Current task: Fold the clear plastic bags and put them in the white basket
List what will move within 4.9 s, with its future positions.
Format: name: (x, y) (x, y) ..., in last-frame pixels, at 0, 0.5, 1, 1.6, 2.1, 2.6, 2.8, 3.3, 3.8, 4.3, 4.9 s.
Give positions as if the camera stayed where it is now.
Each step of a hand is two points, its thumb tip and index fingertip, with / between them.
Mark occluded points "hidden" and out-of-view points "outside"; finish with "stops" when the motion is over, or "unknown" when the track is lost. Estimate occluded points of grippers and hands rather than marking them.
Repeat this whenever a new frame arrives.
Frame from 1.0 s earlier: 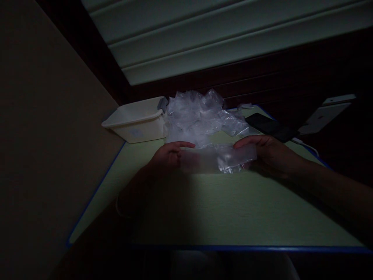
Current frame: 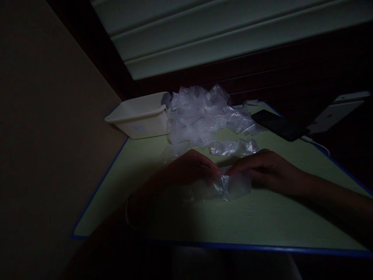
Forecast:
clear plastic bag: (219, 185) (223, 177) (223, 173) (225, 175) (224, 172) (226, 172) (227, 174) (228, 176) (234, 158) (235, 170) (216, 173)
left hand: (221, 175)/(219, 180) (219, 172)/(217, 178) (219, 168)/(215, 174) (218, 170)/(215, 175) (220, 167)/(216, 172) (222, 174)/(220, 185) (221, 167)/(220, 180) (224, 167)/(224, 182) (208, 169)/(210, 175) (206, 171)/(215, 176) (220, 161)/(220, 164)
right hand: (241, 175)/(229, 178) (242, 168)/(224, 153) (233, 157)/(236, 162) (234, 151)/(235, 162) (232, 157)/(237, 166) (234, 153)/(236, 163) (235, 151)/(234, 162) (234, 152)/(234, 163) (248, 133)/(245, 141) (248, 139)/(248, 150) (222, 138)/(228, 153)

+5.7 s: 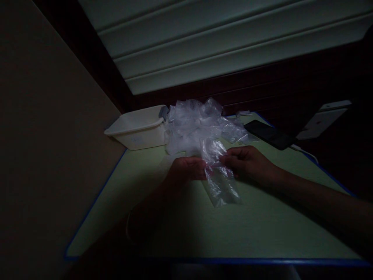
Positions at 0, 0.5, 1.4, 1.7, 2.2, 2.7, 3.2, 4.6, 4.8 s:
clear plastic bag: (219, 173) (220, 173) (224, 180) (225, 177) (226, 178) (218, 169) (217, 167) (220, 169) (219, 170)
left hand: (210, 162)/(209, 164) (210, 163)/(209, 164) (205, 162)/(207, 159) (205, 162)/(207, 159) (219, 172)/(218, 175) (215, 167)/(214, 168) (215, 168)/(214, 174) (219, 172)/(219, 169) (220, 173)/(220, 173)
right hand: (219, 160)/(228, 168) (221, 158)/(226, 166) (226, 159)/(222, 157) (228, 158)/(224, 157) (227, 156)/(224, 156) (220, 168)/(222, 172) (221, 165)/(223, 169) (231, 164)/(222, 169) (232, 165)/(221, 170)

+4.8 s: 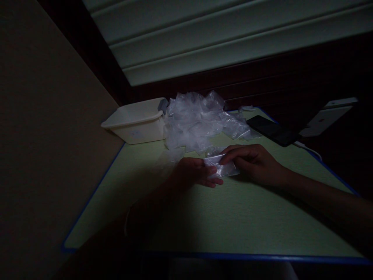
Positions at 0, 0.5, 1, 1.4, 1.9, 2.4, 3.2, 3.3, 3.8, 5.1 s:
clear plastic bag: (220, 166) (220, 167) (220, 169) (222, 172) (222, 169) (218, 163) (215, 160) (214, 159) (220, 166) (246, 199)
left hand: (221, 169)/(220, 169) (219, 170)/(218, 169) (220, 172)/(218, 172) (222, 174)/(221, 175) (212, 160)/(212, 172) (211, 160)/(209, 169) (210, 157)/(208, 165) (209, 156)/(207, 165) (213, 163)/(211, 172) (225, 190)/(228, 172)
right hand: (233, 161)/(222, 166) (229, 155)/(220, 148) (221, 156)/(219, 161) (220, 165)/(217, 170) (220, 163)/(218, 168) (225, 150)/(225, 157) (221, 164)/(221, 170) (222, 167)/(222, 174) (222, 159)/(218, 162) (233, 187)/(226, 186)

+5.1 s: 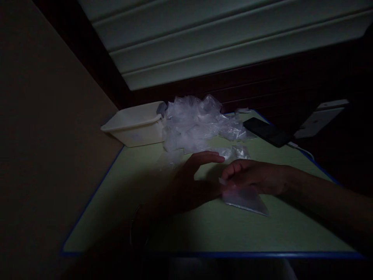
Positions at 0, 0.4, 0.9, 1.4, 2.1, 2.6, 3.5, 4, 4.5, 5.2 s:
clear plastic bag: (242, 198) (220, 161) (217, 165) (217, 167) (217, 169) (216, 172) (216, 174) (216, 171) (219, 170) (215, 167)
left hand: (222, 190)/(225, 171) (203, 153)/(209, 158) (210, 161)/(209, 173) (210, 162)/(210, 172) (209, 162)/(210, 169) (211, 163)/(211, 161) (210, 163)/(211, 165) (211, 164)/(211, 163) (208, 162)/(209, 159) (210, 162)/(206, 158)
right hand: (230, 187)/(223, 186) (221, 153)/(223, 157) (219, 161)/(218, 160) (219, 160)/(224, 168) (219, 160)/(220, 168) (218, 162)/(221, 170) (217, 165)/(217, 172) (218, 161)/(214, 164) (222, 158)/(217, 157) (220, 160)/(219, 158)

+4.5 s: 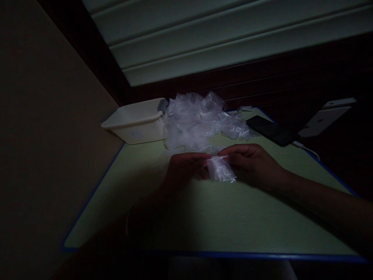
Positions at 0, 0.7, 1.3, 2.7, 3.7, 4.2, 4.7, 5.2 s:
clear plastic bag: (220, 169) (217, 166) (217, 166) (217, 163) (215, 162) (214, 163) (216, 160) (217, 160)
left hand: (209, 161)/(211, 157) (212, 161)/(207, 156) (212, 162)/(212, 160) (210, 160)/(211, 155) (213, 162)/(214, 162) (213, 162)/(212, 160) (209, 162)/(212, 157) (214, 164)/(215, 168)

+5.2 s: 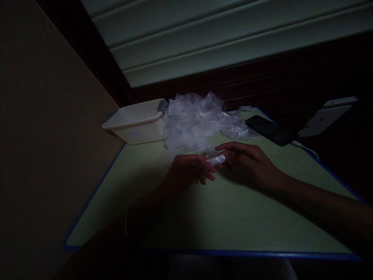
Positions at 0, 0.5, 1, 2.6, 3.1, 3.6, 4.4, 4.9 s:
clear plastic bag: (216, 160) (213, 161) (195, 147) hidden hidden hidden hidden hidden
clear plastic bag: (225, 151) (225, 151) (225, 151) (225, 151) (225, 151) (225, 151) (231, 131) (220, 147)
left hand: (213, 163)/(214, 168) (213, 162)/(212, 167) (194, 146)/(192, 149) unknown
right hand: (225, 155)/(216, 152) (218, 158)/(218, 164) (217, 158)/(219, 167) (215, 168)/(218, 182) (216, 169)/(219, 182) (217, 167)/(218, 179) (235, 136)/(235, 144) (228, 143)/(224, 149)

